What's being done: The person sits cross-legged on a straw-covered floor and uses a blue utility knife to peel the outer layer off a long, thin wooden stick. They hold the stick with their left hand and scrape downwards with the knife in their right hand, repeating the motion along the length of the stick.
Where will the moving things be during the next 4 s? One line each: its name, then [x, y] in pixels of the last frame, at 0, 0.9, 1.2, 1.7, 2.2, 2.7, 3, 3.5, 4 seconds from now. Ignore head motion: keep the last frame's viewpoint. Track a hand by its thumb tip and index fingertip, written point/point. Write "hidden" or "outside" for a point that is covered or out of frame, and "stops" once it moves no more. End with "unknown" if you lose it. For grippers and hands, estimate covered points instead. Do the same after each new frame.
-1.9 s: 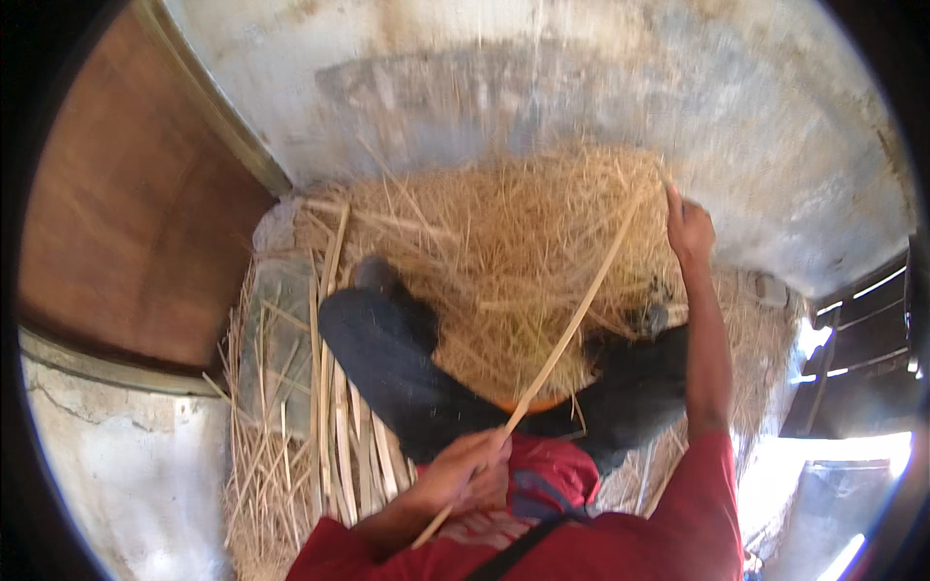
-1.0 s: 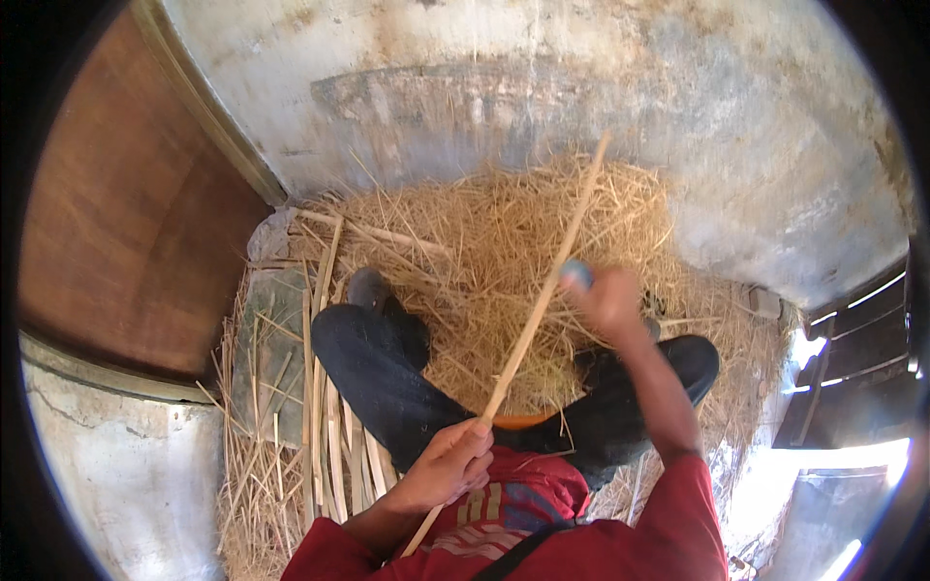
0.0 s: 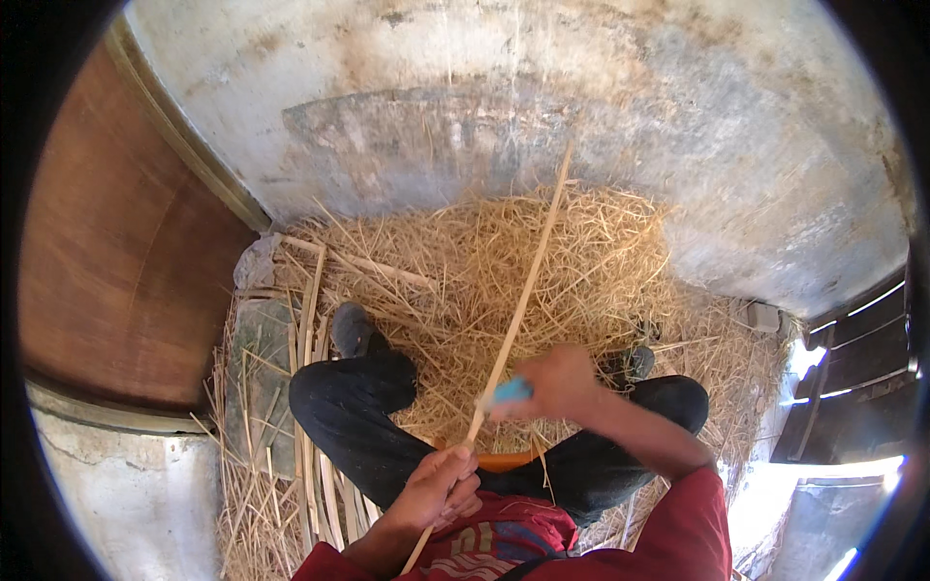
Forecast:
long thin wooden stick: [504, 353] [509, 382] [554, 414] [495, 353] [505, 360] [528, 372] [483, 364] [484, 328] [509, 353]
blue utility knife: [511, 392] [572, 261] [553, 302] [511, 383] [579, 246] [559, 266] [547, 278] [525, 299] [589, 207]
left hand: [461, 440]/[464, 475] [466, 478]/[463, 510] [455, 520]/[459, 540] [458, 437]/[463, 464] [461, 458]/[465, 484] [467, 499]/[471, 516] [455, 466]/[472, 472] [461, 422]/[479, 421] [465, 467]/[478, 469]
right hand: [500, 396]/[531, 366] [554, 263]/[581, 273] [670, 177]/[674, 214] [497, 402]/[539, 371] [542, 273]/[574, 279] [608, 185]/[612, 210] [590, 237]/[602, 262] [503, 329]/[543, 308] [565, 205]/[575, 228]

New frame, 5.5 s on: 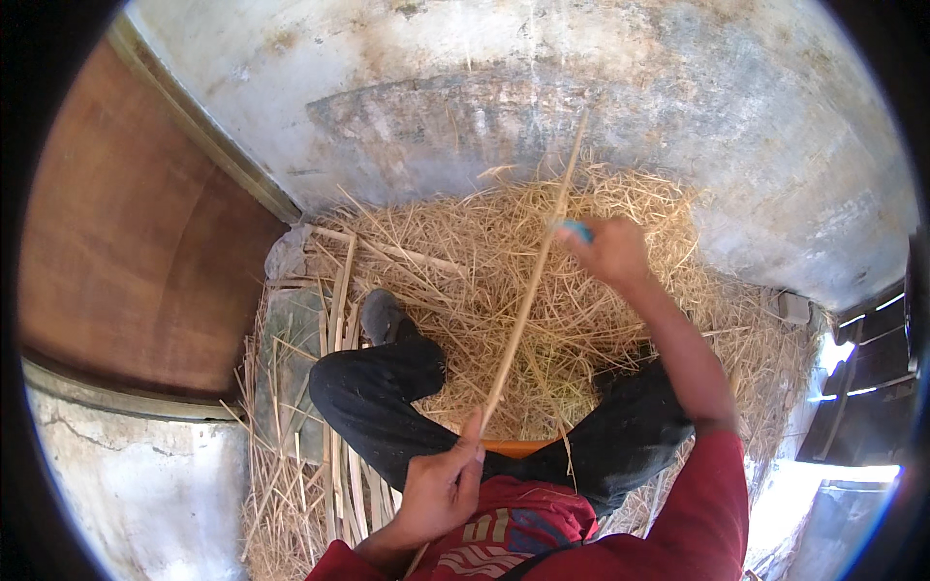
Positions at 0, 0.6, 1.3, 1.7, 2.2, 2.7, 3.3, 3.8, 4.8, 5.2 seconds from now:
long thin wooden stick: [514, 341] [505, 339] [501, 339] [500, 328] [548, 360] [493, 339] [488, 328] [497, 335] [502, 347] [538, 371]
blue utility knife: [577, 231] [523, 356] [550, 268] [524, 331] [658, 174] [511, 371] [510, 337] [512, 356] [544, 287] [643, 188]
left hand: [479, 456]/[476, 411] [474, 435]/[473, 396] [469, 436]/[468, 388] [470, 437]/[468, 392] [473, 495]/[478, 459] [463, 433]/[464, 396] [468, 417]/[469, 382] [474, 429]/[473, 390] [475, 450]/[475, 415] [480, 485]/[488, 455]
right hand: [556, 239]/[584, 242] [515, 357]/[553, 332] [521, 306]/[559, 291] [512, 355]/[554, 315] [639, 162]/[655, 188] [498, 394]/[545, 360] [495, 365]/[542, 339] [499, 378]/[544, 343] [524, 307]/[561, 292] [628, 176]/[653, 205]

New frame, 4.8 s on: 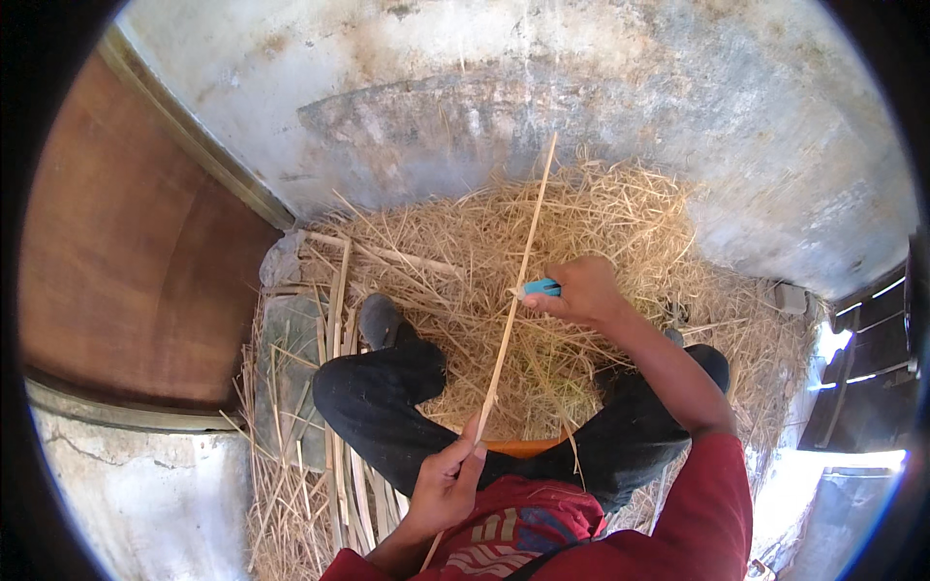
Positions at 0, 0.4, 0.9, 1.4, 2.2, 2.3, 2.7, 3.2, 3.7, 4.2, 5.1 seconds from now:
long thin wooden stick: [503, 350] [540, 372] [492, 330] [490, 327] [517, 374] [476, 367] [501, 346] [500, 346] [523, 364] [538, 368] [547, 342]
blue utility knife: [542, 288] [635, 185] [531, 325] [511, 336] [604, 227] [612, 216] [540, 293] [523, 337] [584, 224] [616, 198] [621, 191]
left hand: [482, 454]/[479, 419] [488, 488]/[494, 459] [469, 423]/[475, 387] [473, 426]/[473, 386] [478, 482]/[484, 446] [461, 444]/[465, 415] [482, 430]/[480, 393] [485, 442]/[484, 403] [486, 471]/[483, 436] [490, 503]/[491, 466] [505, 445]/[523, 419]
right hand: [523, 309]/[559, 292] [620, 174]/[646, 202] [521, 331]/[561, 313] [498, 351]/[541, 322] [649, 168]/[664, 206] [593, 212]/[621, 244] [516, 324]/[557, 312] [513, 345]/[550, 326] [544, 240]/[575, 257] [607, 184]/[620, 203] [568, 217]/[589, 237]

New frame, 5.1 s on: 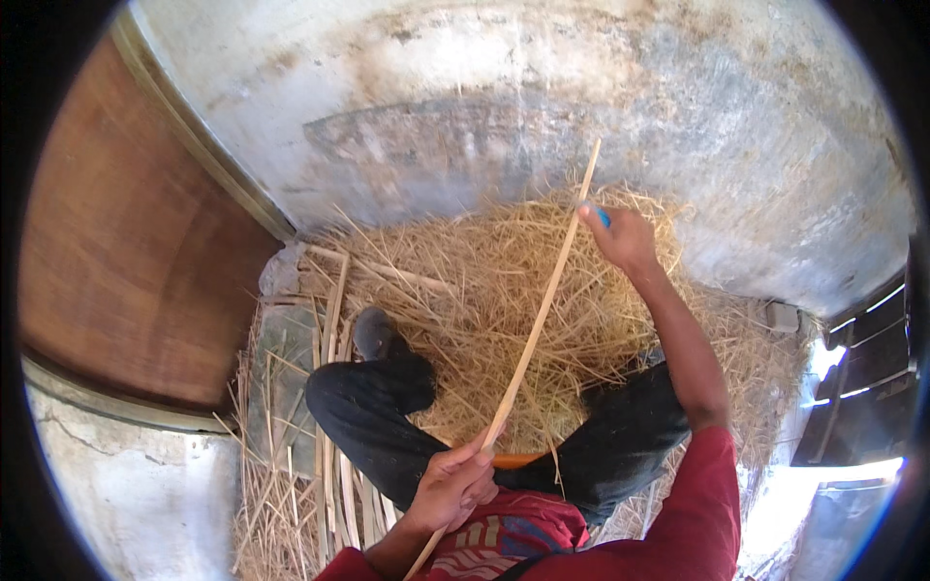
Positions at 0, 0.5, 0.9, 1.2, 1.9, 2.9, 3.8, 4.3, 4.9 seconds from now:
long thin wooden stick: [525, 357] [464, 345] [462, 343] [465, 344] [476, 361] [514, 357] [448, 354] [546, 354] [485, 332]
blue utility knife: [602, 216] [493, 338] [498, 318] [484, 368] [499, 366] [583, 227] [480, 319] [492, 325] [508, 332]
left hand: [482, 452]/[500, 429] [443, 426]/[459, 397] [443, 429]/[459, 403] [439, 427]/[460, 401] [449, 430]/[475, 406] [470, 465]/[472, 427] [431, 457]/[429, 418] [458, 507]/[462, 474] [460, 441]/[459, 400]
right hand: [550, 241]/[571, 260] [480, 370]/[523, 330] [488, 324]/[522, 296] [476, 371]/[510, 340] [489, 360]/[522, 345] [528, 258]/[557, 280] [468, 340]/[510, 310] [619, 178]/[627, 211] [497, 356]/[523, 329]

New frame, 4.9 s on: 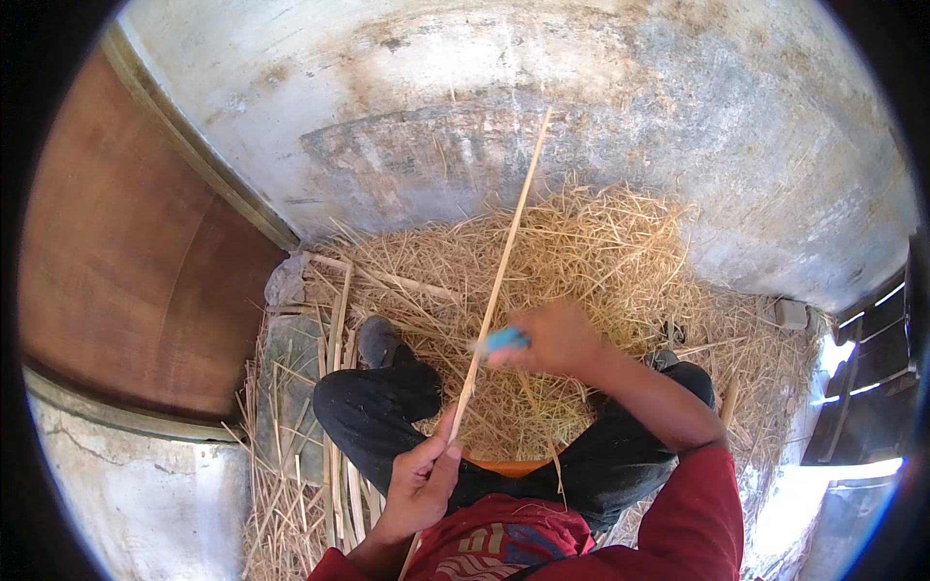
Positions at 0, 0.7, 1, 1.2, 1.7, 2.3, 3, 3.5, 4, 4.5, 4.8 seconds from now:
long thin wooden stick: [481, 341] [488, 360] [553, 411] [474, 374] [477, 370] [480, 366] [466, 367] [467, 360] [469, 366] [477, 369] [502, 378]
blue utility knife: [506, 340] [530, 268] [521, 302] [514, 325] [495, 387] [536, 288] [512, 333] [491, 369] [499, 331] [510, 328] [565, 246]
left hand: [458, 452]/[456, 410] [458, 484]/[455, 442] [475, 522]/[482, 486] [453, 487]/[450, 450] [453, 470]/[451, 425] [451, 479]/[449, 436] [441, 474]/[447, 443] [450, 452]/[449, 417] [448, 464]/[446, 428] [452, 472]/[454, 437] [465, 496]/[467, 460]
right hand: [494, 364]/[522, 336] [511, 287]/[532, 273] [649, 172]/[649, 204] [603, 219]/[620, 257] [489, 381]/[526, 358] [517, 303]/[553, 283] [611, 221]/[631, 253] [479, 391]/[524, 353] [481, 344]/[523, 331] [493, 335]/[525, 318] [548, 238]/[581, 260]

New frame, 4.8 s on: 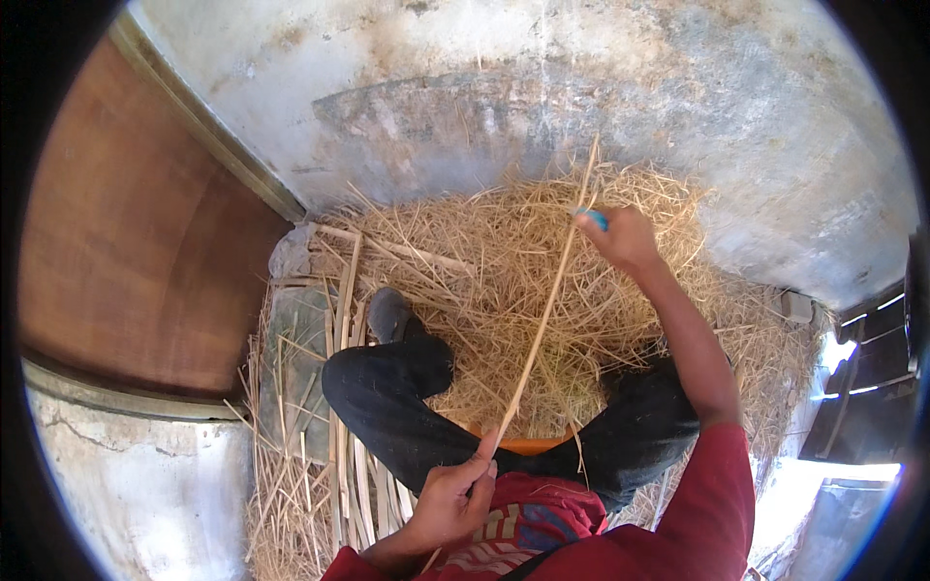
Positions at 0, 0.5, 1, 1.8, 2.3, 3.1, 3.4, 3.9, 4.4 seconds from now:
long thin wooden stick: [533, 352] [511, 350] [500, 334] [495, 332] [509, 341] [557, 368] [565, 380] [516, 325] [504, 320]
blue utility knife: [596, 219] [565, 271] [523, 335] [541, 319] [554, 275] hidden hidden [551, 287] [520, 339]
left hand: [491, 475]/[495, 438] [470, 470]/[477, 432] [478, 441]/[478, 401] [450, 420]/[479, 422] [467, 422]/[486, 442] [483, 487]/[490, 503] [486, 489]/[493, 505] [485, 409]/[495, 424] [475, 414]/[482, 431]
right hand: [580, 210]/[609, 235] [633, 195]/[644, 234] [512, 338]/[548, 315] [531, 314]/[564, 304] [523, 308]/[551, 289] [643, 160]/[651, 189] [678, 171]/[683, 203] [527, 319]/[565, 301] [513, 338]/[549, 313]

